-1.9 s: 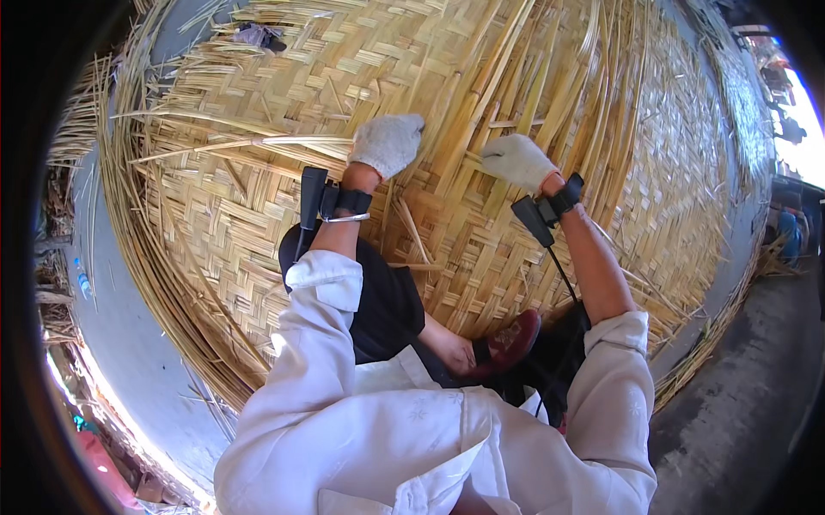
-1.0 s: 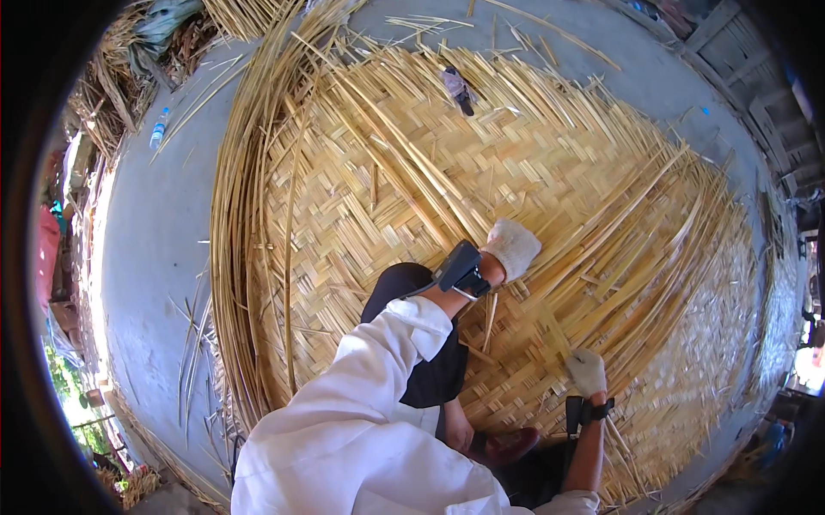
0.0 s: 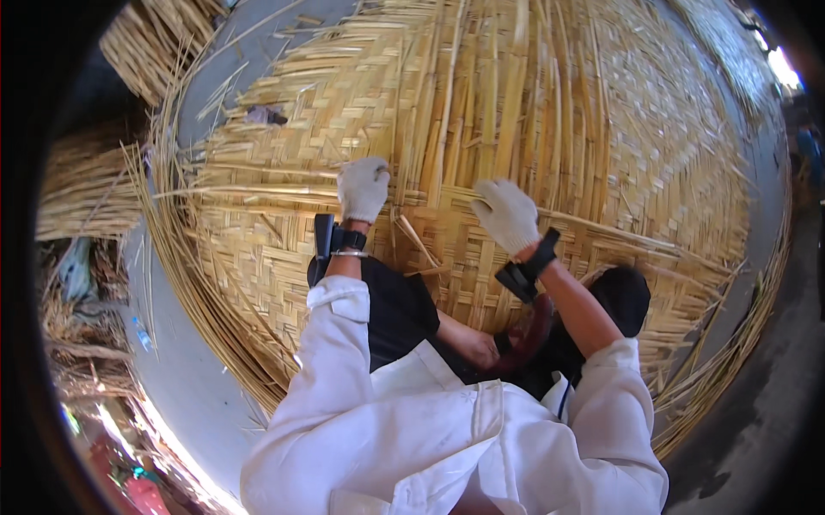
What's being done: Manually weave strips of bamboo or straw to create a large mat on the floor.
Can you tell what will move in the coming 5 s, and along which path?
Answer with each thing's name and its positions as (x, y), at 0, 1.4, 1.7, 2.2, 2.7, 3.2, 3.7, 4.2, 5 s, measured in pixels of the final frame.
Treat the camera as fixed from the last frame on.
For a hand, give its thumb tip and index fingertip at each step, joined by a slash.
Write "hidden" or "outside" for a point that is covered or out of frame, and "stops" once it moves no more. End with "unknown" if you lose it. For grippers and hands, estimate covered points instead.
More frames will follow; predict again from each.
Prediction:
long flat bamboo strip: hidden hidden hidden hidden (506, 203) (593, 231) (579, 210) (579, 210) hidden
left hand: (387, 172)/(386, 169) (455, 159)/(441, 169) (464, 162)/(463, 161) (449, 172)/(449, 161) (440, 217)/(439, 186) (427, 218)/(435, 169) (374, 171)/(372, 166) (445, 201)/(447, 180) (497, 174)/(484, 191)
right hand: (476, 200)/(482, 194) (474, 138)/(481, 136) (478, 147)/(480, 146) (493, 189)/(498, 188) (520, 205)/(522, 202) (618, 240)/(618, 238) (586, 250)/(588, 250) (574, 219)/(565, 226) (527, 163)/(532, 164)

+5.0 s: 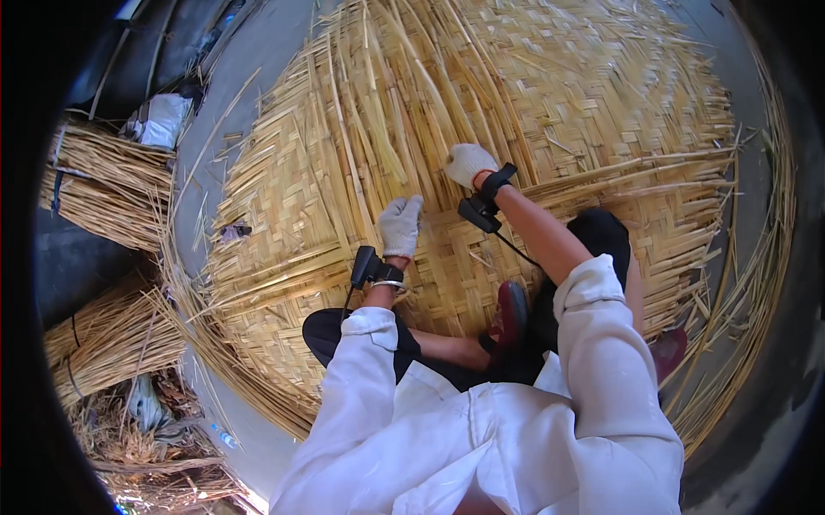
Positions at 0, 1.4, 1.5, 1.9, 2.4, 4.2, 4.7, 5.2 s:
left hand: (414, 197)/(410, 217) (431, 201)/(434, 195) (430, 204)/(435, 197) (437, 197)/(439, 195) (428, 198)/(430, 182) (440, 217)/(438, 192) (492, 200)/(480, 196) (469, 181)/(457, 201)
right hand: (441, 169)/(451, 165) (504, 174)/(500, 167) (476, 183)/(476, 177) (436, 188)/(448, 186) (543, 174)/(550, 175) (562, 209)/(566, 211) (539, 174)/(533, 176) (474, 161)/(485, 154)

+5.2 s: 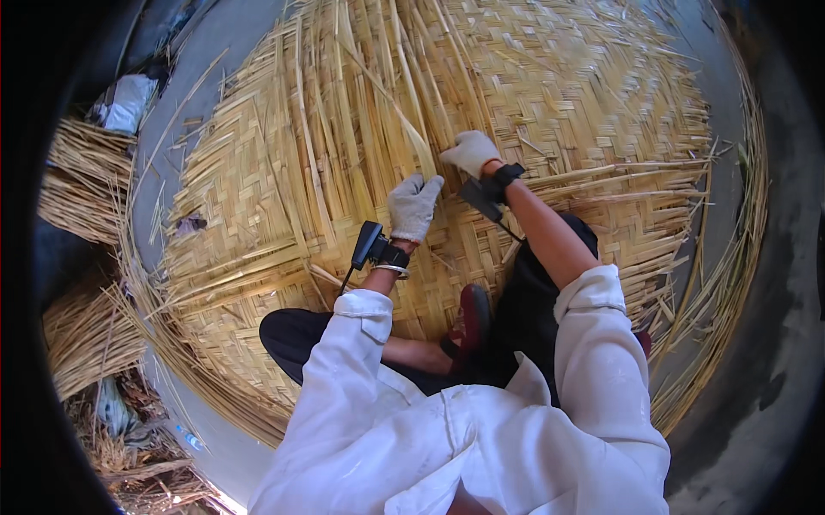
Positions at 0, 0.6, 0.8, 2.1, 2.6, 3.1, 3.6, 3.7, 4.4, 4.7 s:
left hand: (438, 179)/(424, 198) (437, 175)/(422, 196) (438, 173)/(423, 194) (430, 187)/(434, 173) (491, 188)/(484, 180) (472, 170)/(463, 186) (486, 182)/(482, 177) (482, 184)/(482, 176) (209, 353)/(204, 348) (277, 429)/(279, 428)
right hand: (444, 157)/(456, 150) (455, 160)/(458, 156) (457, 158)/(464, 151) (510, 174)/(507, 168) (531, 183)/(521, 176) (469, 152)/(477, 146) (492, 158)/(489, 143) (510, 168)/(511, 159) (555, 158)/(556, 148) (556, 145)/(556, 145)

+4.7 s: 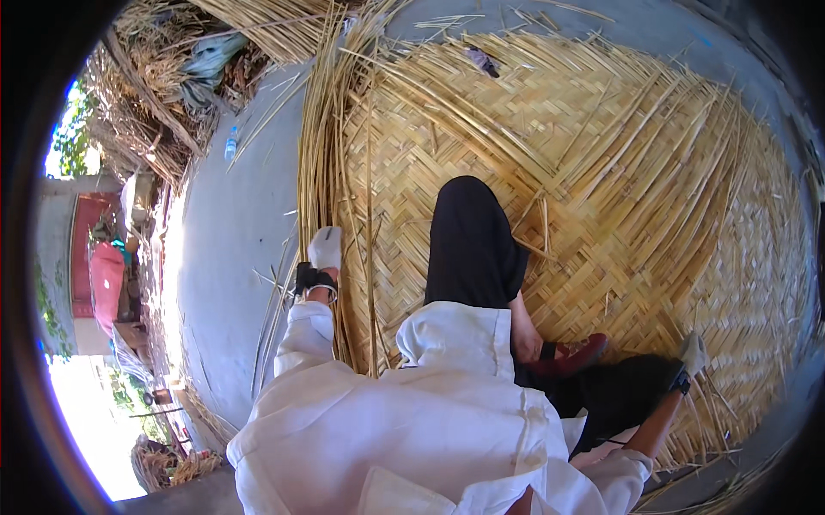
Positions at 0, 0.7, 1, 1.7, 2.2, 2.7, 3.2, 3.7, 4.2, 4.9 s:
long split bamboo strip: hidden hidden (318, 241) (575, 243) (646, 292) (638, 273) (612, 248) (635, 245) (615, 241) (604, 247)
left hand: (333, 229)/(332, 230) (361, 228)/(357, 228) (327, 238)/(322, 245) (649, 114)/(670, 122) (508, 112)/(527, 106) (652, 272)/(654, 266) (614, 216)/(615, 222) (637, 237)/(634, 238) (612, 221)/(613, 218) (600, 214)/(600, 218)
right hand: (695, 333)/(693, 333) (691, 336)/(689, 337) (683, 328)/(681, 328) (569, 280)/(560, 273) (737, 408)/(745, 401) (652, 290)/(662, 274) (627, 290)/(630, 278) (655, 283)/(657, 274) (645, 288)/(646, 278) (631, 295)/(634, 285)

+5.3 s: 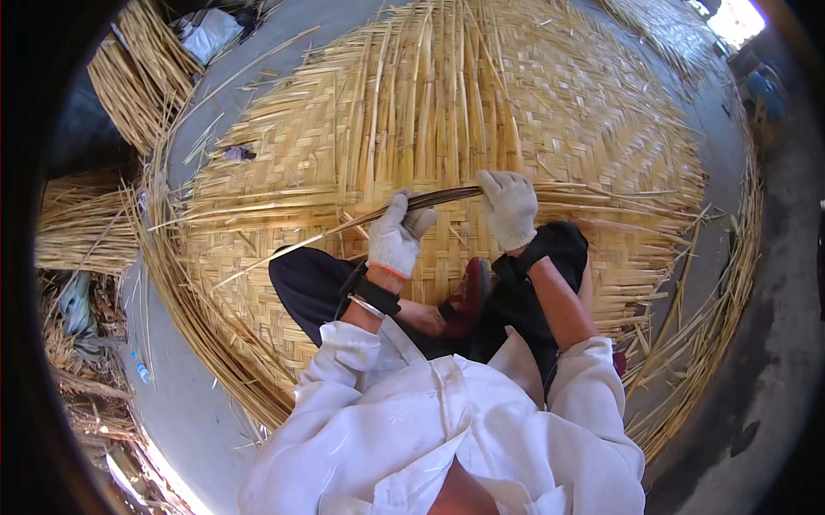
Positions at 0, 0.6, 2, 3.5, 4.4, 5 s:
long split bamboo strip: (445, 196) (446, 190) (414, 220) (414, 220) hidden hidden
long yellow bamboo strip: hidden hidden (258, 337) (284, 299) (480, 196) (480, 176)
left hand: (397, 198)/(404, 194) (376, 197)/(382, 193) (222, 305)/(224, 302) (150, 239)/(167, 226) (370, 178)/(379, 180) (357, 181)/(359, 177)
right hand: (485, 193)/(483, 181) (589, 178)/(591, 161) (565, 210)/(560, 208) (306, 349)/(306, 350) (582, 167)/(582, 145) (427, 188)/(431, 183)

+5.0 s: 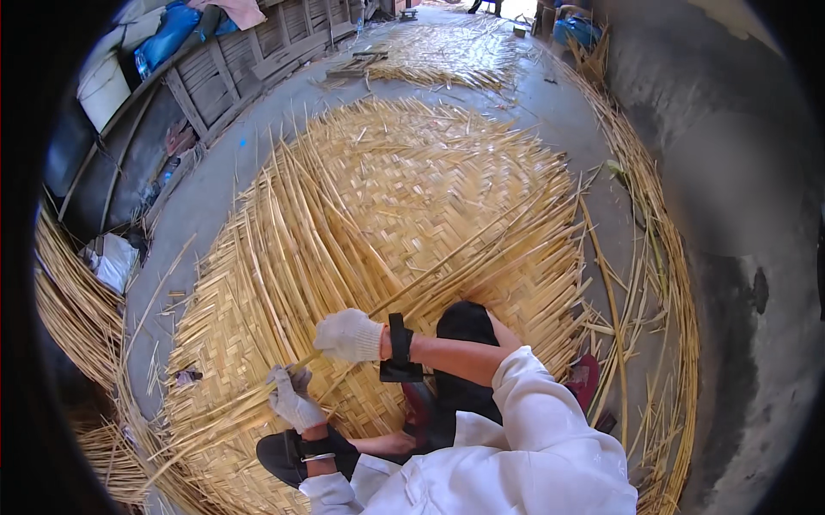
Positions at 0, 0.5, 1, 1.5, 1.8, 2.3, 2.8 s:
long yellow bamboo strip: (361, 319) (352, 329) (338, 343) (334, 348) (345, 355) (348, 345) (358, 341)
left hand: (278, 373)/(279, 368) (269, 384)/(271, 378) (252, 387)/(269, 384) (267, 386)/(279, 377) (280, 388)/(298, 371) (269, 386)/(283, 379) (285, 371)/(297, 364)
right hand: (328, 352)/(329, 346) (311, 370)/(312, 363) (328, 355)/(332, 349) (312, 387)/(306, 362) (306, 399)/(302, 381) (317, 377)/(317, 365) (320, 377)/(317, 364)

